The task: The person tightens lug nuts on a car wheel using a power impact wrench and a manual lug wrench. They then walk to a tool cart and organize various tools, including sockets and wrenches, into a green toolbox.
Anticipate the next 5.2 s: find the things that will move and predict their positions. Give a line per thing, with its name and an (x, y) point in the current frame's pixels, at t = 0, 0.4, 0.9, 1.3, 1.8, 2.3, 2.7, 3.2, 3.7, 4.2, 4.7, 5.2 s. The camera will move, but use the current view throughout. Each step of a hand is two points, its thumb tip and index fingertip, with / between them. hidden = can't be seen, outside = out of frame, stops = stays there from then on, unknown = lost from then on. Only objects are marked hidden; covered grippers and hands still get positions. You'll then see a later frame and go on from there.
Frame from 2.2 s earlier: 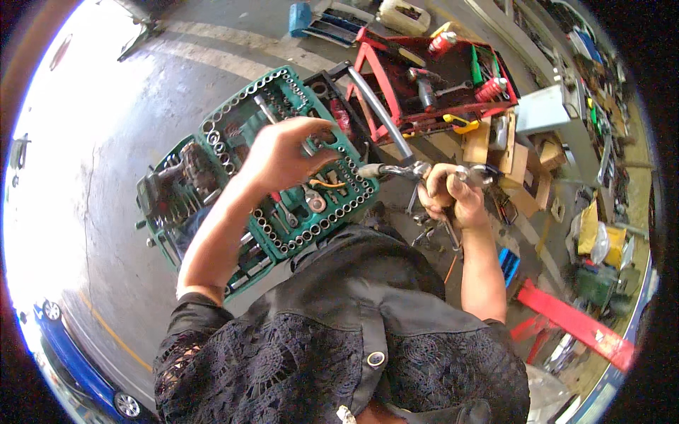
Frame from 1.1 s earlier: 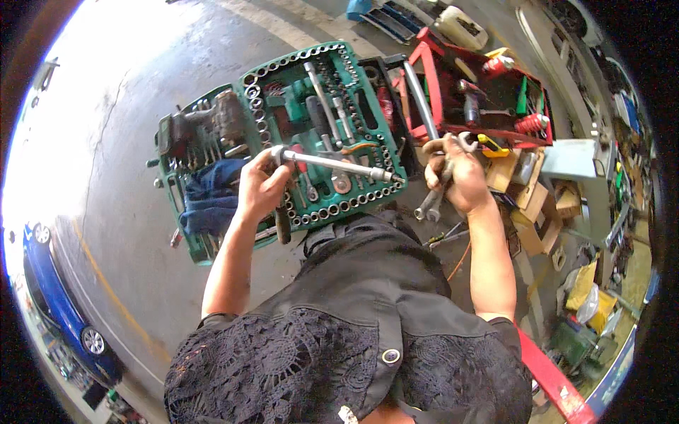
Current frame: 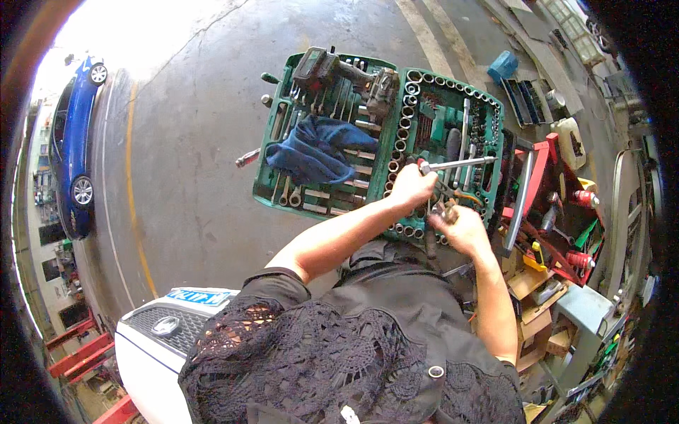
ratchet wrench with long extension bar: (443, 165) (462, 166) stops
black cordless impact wrench: (346, 76) (346, 76) (344, 83) (337, 65) (575, 192) (561, 221) (567, 227) stops
silver combination wrench: (446, 214) (444, 229) (443, 223) (490, 260) (507, 290) (484, 324) (510, 312) (556, 233) (437, 170) (421, 153) (415, 171) (355, 162)
silver combination wrench: (442, 212) (440, 229) (442, 220) (490, 263) (508, 291) (486, 325) (510, 313) (556, 235) (439, 179) (443, 173) (452, 185) (399, 171)
left hand: (432, 176)/(426, 184) (397, 144)/(389, 144) (343, 64)/(344, 72) (342, 52)/(349, 56) (573, 207)/(568, 192) (562, 233)/(557, 219) (570, 233)/(565, 222) (532, 222)/(530, 204) (427, 182)/(427, 186) (410, 171)/(415, 175) (404, 184)/(410, 183) (347, 181)/(354, 181)
right hand: (434, 217)/(444, 222) (428, 232)/(432, 231) (434, 223)/(446, 224) (486, 256)/(489, 256) (507, 285)/(506, 287) (487, 318)/(483, 322) (512, 305)/(508, 306) (585, 219)/(562, 215) (451, 164)/(440, 159) (436, 160)/(432, 159) (456, 141)/(439, 149) (418, 132)/(390, 142)

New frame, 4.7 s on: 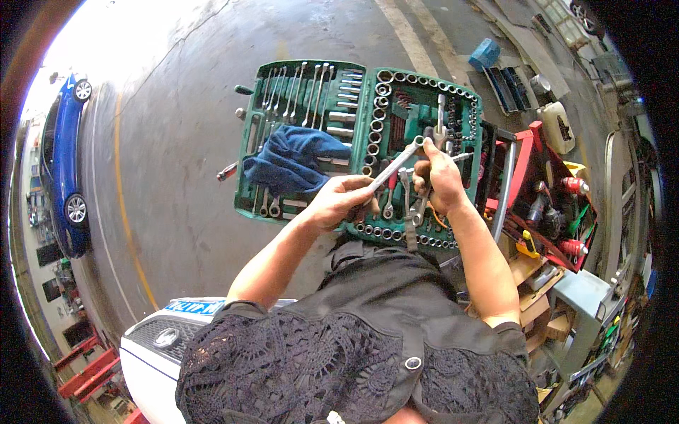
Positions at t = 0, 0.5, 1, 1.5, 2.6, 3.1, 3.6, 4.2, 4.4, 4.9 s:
blue rag: (292, 160) (292, 160) (292, 160) (303, 158) (485, 343) (476, 264) (360, 196) (296, 178) stops
silver combination wrench: (386, 175) (327, 170) (297, 164) (366, 182) (525, 349) (535, 327) (437, 248) (381, 193) (387, 189) (364, 147)
silver combination wrench: (426, 185) (372, 175) (350, 184) (361, 177) (527, 349) (534, 323) (433, 241) (377, 187) (387, 178) (362, 193)
left hand: (374, 190)/(382, 187) (320, 190)/(327, 188) (300, 189)/(303, 185) (288, 164)/(279, 151) (482, 343)/(489, 336) (471, 259)/(467, 244) (344, 188)/(337, 176) (352, 179)/(348, 171) (374, 192)/(372, 196) (348, 154)/(351, 168)
right hand: (428, 140)/(411, 150) (388, 135)/(360, 147) (348, 142)/(335, 154) (367, 141)/(360, 151) (545, 350)/(538, 345) (560, 332)/(560, 331) (497, 214)/(480, 243) (414, 157)/(399, 154) (402, 160)/(385, 150) (360, 183)/(350, 165)

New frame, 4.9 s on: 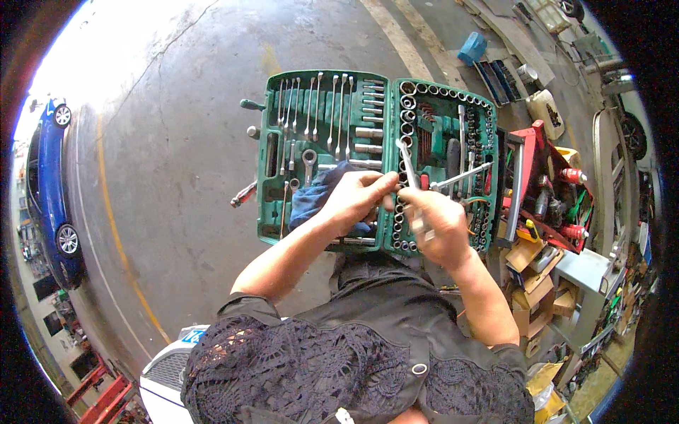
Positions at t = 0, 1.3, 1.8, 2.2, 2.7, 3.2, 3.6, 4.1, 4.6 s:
silver combination wrench: (407, 170) (319, 114) (321, 113) (323, 114) (332, 118) (330, 118) (321, 112) stops
silver combination wrench: (419, 220) (435, 238) (434, 239) (436, 238) (433, 239) (428, 239) (432, 242) stops
left hand: (394, 179)/(394, 190) (323, 114)/(322, 104) (325, 122)/(320, 109) (329, 122)/(317, 103) (335, 114)/(323, 102) (338, 124)/(326, 110) (329, 122)/(322, 106) (323, 122)/(321, 107) (317, 99)/(315, 84)
right hand: (415, 210)/(406, 194) (429, 236)/(429, 227) (426, 234)/(426, 225) (428, 234)/(426, 226) (426, 236)/(426, 227) (422, 235)/(422, 227) (426, 237)/(426, 229) stops

